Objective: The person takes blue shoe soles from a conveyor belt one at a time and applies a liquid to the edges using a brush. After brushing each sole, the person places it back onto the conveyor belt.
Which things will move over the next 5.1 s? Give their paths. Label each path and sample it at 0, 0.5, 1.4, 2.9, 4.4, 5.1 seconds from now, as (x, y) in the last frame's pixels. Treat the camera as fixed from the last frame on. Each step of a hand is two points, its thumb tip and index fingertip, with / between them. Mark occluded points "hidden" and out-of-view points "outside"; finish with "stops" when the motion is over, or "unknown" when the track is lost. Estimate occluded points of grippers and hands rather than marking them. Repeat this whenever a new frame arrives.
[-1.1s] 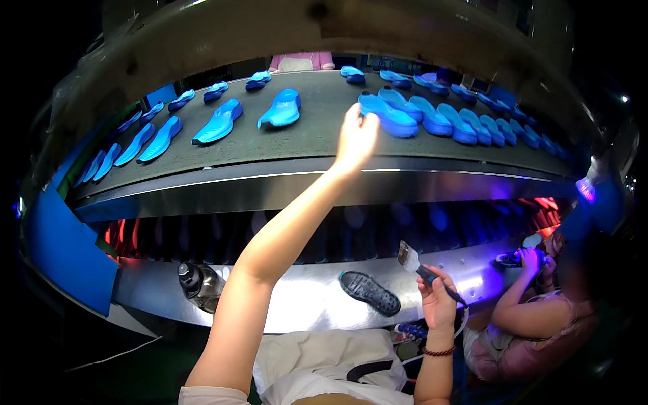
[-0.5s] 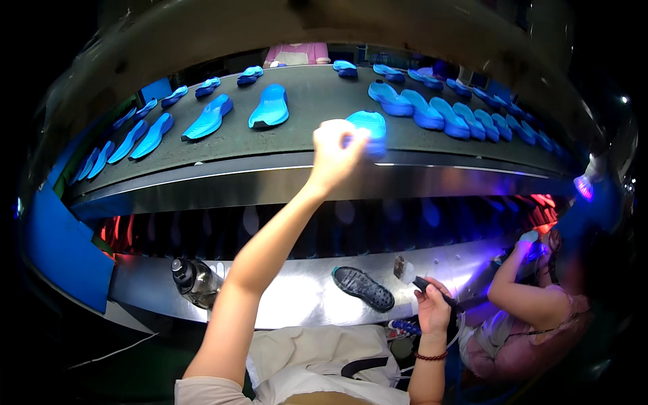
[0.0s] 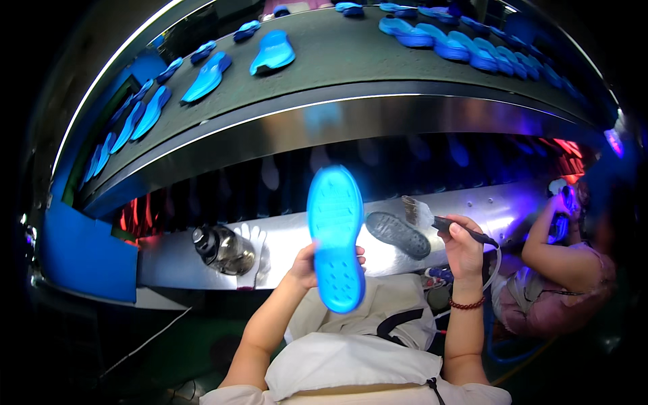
blue shoe sole: (336, 239) (352, 248) (313, 231) (356, 265) (295, 242) (307, 198)
black-handled brush with tube: (446, 225) (360, 230) (378, 279) (391, 283) (380, 292) (368, 278)
left hand: (314, 239)/(355, 234) (309, 231)/(351, 219) (263, 224)/(330, 208) (328, 245)/(352, 252) (242, 224)/(293, 201) (273, 224)/(312, 204)
right hand: (451, 228)/(447, 216) (351, 235)/(349, 223) (373, 280)/(362, 270) (393, 292)/(377, 286) (366, 295)/(355, 284) (366, 282)/(357, 268)

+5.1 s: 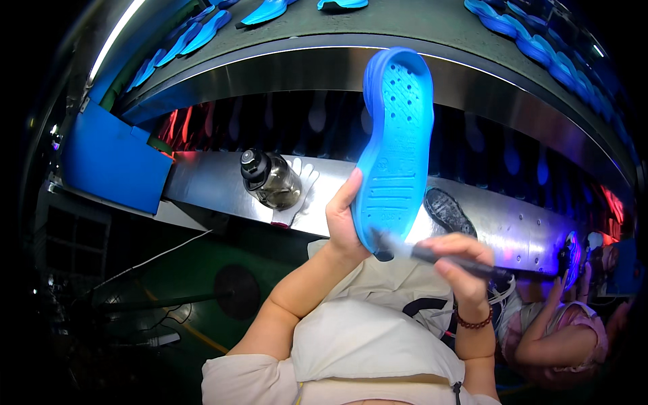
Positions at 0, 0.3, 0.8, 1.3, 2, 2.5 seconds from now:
blue shoe sole: (396, 152) (408, 144) (437, 203) (417, 236) (419, 207) (446, 53)
black-handled brush with tube: (437, 257) (454, 240) (450, 259) (475, 268) (479, 199) (517, 215)
left hand: (352, 168)/(397, 160) (354, 155)/(404, 150) (395, 176)/(422, 192) (406, 207)/(413, 221) (387, 188)/(413, 197) (388, 39)/(440, 48)
right hand: (433, 260)/(430, 243) (441, 260)/(439, 243) (439, 282)/(434, 269) (462, 275)/(452, 262) (469, 196)/(470, 186) (524, 211)/(516, 200)

